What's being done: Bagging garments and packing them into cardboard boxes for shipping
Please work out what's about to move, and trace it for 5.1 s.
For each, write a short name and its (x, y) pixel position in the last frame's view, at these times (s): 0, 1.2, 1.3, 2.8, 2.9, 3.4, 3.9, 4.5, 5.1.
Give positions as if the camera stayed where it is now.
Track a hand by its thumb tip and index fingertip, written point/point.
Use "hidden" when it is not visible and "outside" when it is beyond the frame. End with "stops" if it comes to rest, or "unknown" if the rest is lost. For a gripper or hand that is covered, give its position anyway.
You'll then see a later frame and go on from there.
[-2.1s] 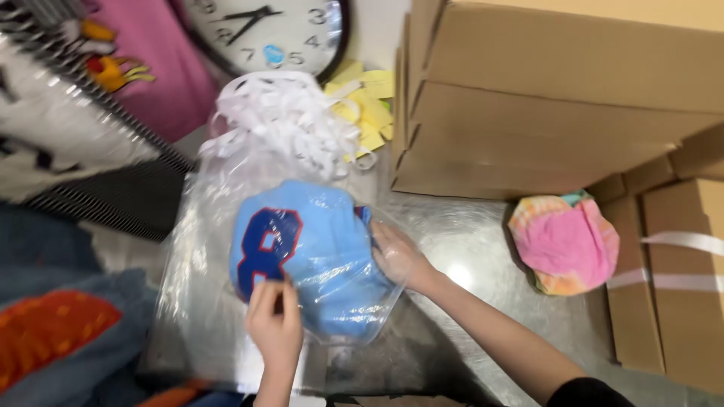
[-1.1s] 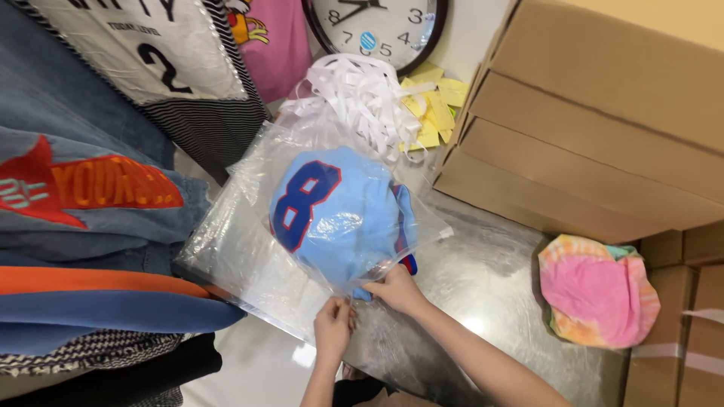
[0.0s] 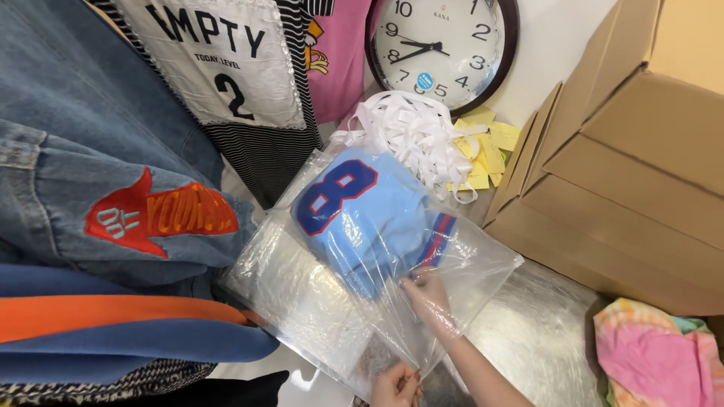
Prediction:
light blue jersey with number 8: (371, 220) (364, 214) (366, 212) (367, 208) (367, 208) (364, 214) (377, 231) (389, 252) (385, 256)
clear plastic zip bag: (396, 249) (388, 245) (389, 243) (376, 228) (378, 230) (382, 230) (393, 249) (407, 268) (404, 279)
left hand: (419, 371)/(418, 387) (377, 278)/(371, 260) (390, 257)/(383, 231) (524, 248)/(515, 250) (525, 245)/(514, 248) (511, 228)/(503, 232) (503, 222)/(497, 228) (494, 213)/(485, 220) (401, 361)/(421, 319)
right hand: (401, 279)/(401, 288) (451, 263)/(452, 241) (414, 265)/(418, 235) (508, 266)/(502, 268) (501, 267)/(498, 270) (461, 312)/(455, 311) (455, 362)/(448, 365) outside (490, 326)/(491, 340)

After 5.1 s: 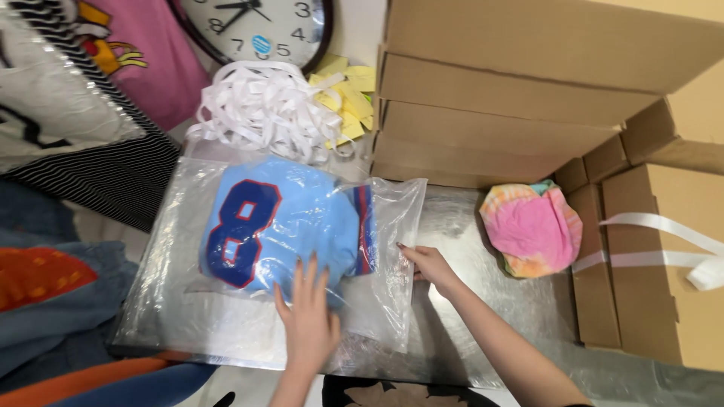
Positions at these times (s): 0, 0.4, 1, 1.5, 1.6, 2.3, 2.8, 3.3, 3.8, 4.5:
light blue jersey with number 8: (285, 228) (290, 242) (294, 259) (282, 264) (282, 261) (279, 259) (278, 259) (277, 257) (285, 255) (285, 255)
clear plastic zip bag: (308, 242) (319, 256) (321, 281) (291, 276) (289, 270) (279, 264) (273, 267) (272, 262) (278, 255) (278, 255)
left hand: (328, 315)/(329, 270) (363, 332)/(357, 303) (299, 373)/(310, 347) (246, 368)/(264, 350) (240, 367)/(267, 364) (235, 349)/(243, 344) (228, 324)/(181, 340) (264, 270)/(243, 246) (275, 271)/(256, 248) (278, 271)/(258, 250)
right hand: (400, 249)/(406, 261) (410, 272)/(398, 277) (414, 280)/(400, 224) (388, 256)/(373, 257) (379, 241)/(380, 259) (350, 229)/(360, 230) (275, 270)/(269, 235) (270, 268)/(252, 238) (280, 270)/(264, 241) (292, 273)/(281, 243)

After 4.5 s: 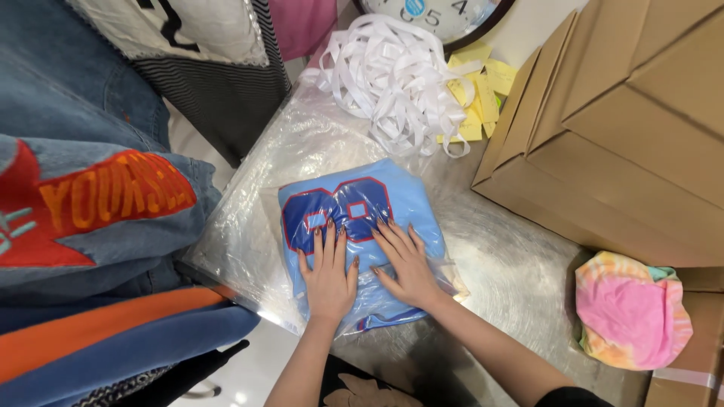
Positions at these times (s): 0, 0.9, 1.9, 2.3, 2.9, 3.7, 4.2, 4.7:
light blue jersey with number 8: (362, 242) (365, 237) (410, 263) (405, 307) (405, 306) (339, 222) (305, 199) (300, 199)
clear plastic zip bag: (362, 244) (365, 241) (410, 263) (406, 304) (405, 304) (339, 222) (305, 199) (300, 199)
left hand: (355, 259)/(344, 230) (321, 361)/(328, 315) (297, 277)/(313, 295) (350, 243)/(352, 248) (367, 261)/(354, 271) (276, 154)/(266, 160) (299, 171)/(269, 141) (304, 167)/(280, 142)
right hand: (372, 268)/(371, 234) (445, 324)/(431, 281) (562, 266)/(560, 251) (502, 262)/(504, 261) (492, 286)/(488, 287) (402, 208)/(404, 222) (351, 186)/(381, 153) (328, 198)/(343, 165)

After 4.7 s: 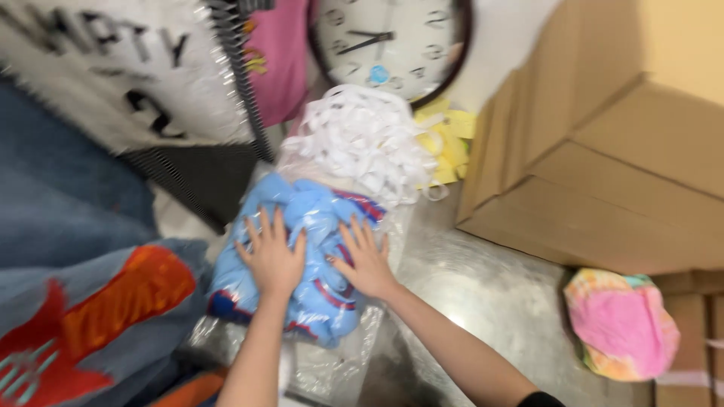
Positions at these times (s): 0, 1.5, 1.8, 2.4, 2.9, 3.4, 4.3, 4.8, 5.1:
light blue jersey with number 8: (296, 258) hidden hidden (295, 233) stops
clear plastic zip bag: (296, 258) hidden hidden (295, 232) stops
brown cardboard mailer box: hidden outside outside outside outside outside (491, 323) (492, 324) (488, 338)
left hand: (304, 232)/(278, 211) outside outside outside outside outside (409, 382)/(392, 355) (414, 389)/(403, 374) outside/(395, 389)
right hand: (331, 259)/(340, 225) outside outside outside unknown

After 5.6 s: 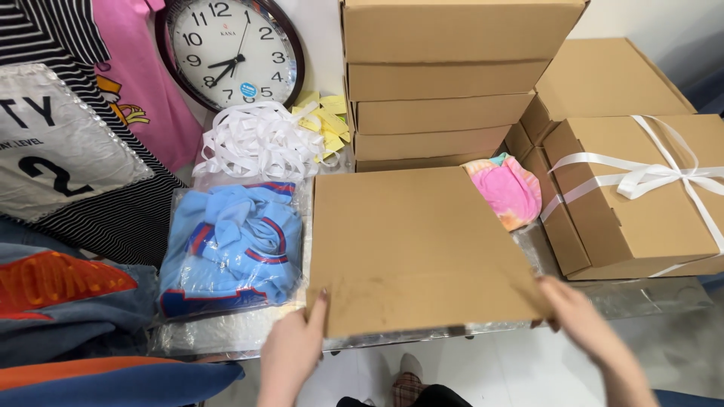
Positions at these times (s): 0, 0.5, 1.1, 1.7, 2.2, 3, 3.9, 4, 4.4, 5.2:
light blue jersey with number 8: (233, 246) (233, 246) (233, 246) (236, 246) (250, 251) (254, 260) (245, 260) stops
clear plastic zip bag: (233, 246) (233, 246) (233, 246) (236, 246) (251, 251) (255, 260) (246, 260) stops
brown cardboard mailer box: (413, 254) (413, 237) (415, 198) (408, 183) stops
left hand: (324, 291)/(322, 331) (321, 202)/(288, 176) (324, 113)/(295, 98) (259, 280)/(248, 278) (230, 289)/(237, 303) (210, 278)/(223, 290) (311, 283)/(316, 280) (315, 289)/(319, 285) (333, 316)/(333, 311) (215, 290)/(230, 305)
right hand: (538, 275)/(527, 287) (513, 203)/(540, 173) (547, 110)/(547, 107) (479, 121)/(507, 89) (234, 197)/(231, 184) (215, 198)/(234, 193) (232, 203)/(234, 193) (234, 205)/(236, 193) (226, 203)/(245, 193) (205, 199)/(235, 190)

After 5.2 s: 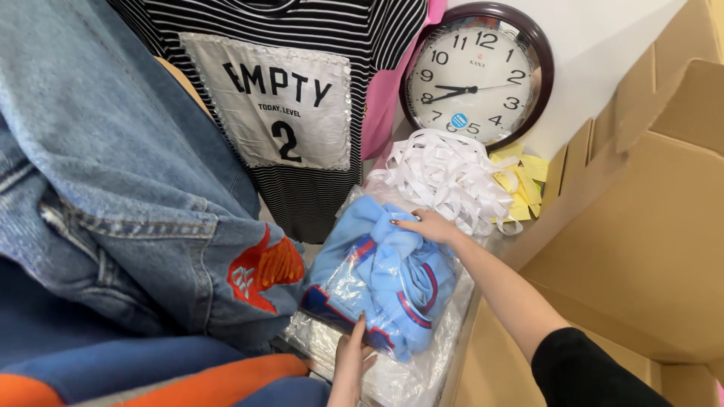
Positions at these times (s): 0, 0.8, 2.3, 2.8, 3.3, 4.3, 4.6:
light blue jersey with number 8: (380, 278) (384, 273) (576, 405) (573, 396) outside stops
clear plastic zip bag: (380, 278) (384, 273) (572, 403) (569, 394) outside stops
brown cardboard mailer box: (605, 311) (605, 311) (605, 311) (605, 311) (605, 311) (583, 392) outside
left hand: (362, 313)/(367, 335) (372, 312)/(367, 315) (559, 372)/(511, 346) (592, 391)/(580, 344) (630, 346)/(585, 289) (496, 350)/(491, 355) outside/(462, 393)
right hand: (394, 221)/(412, 216) (391, 225)/(399, 224) outside (628, 406)/(657, 380) outside outside outside

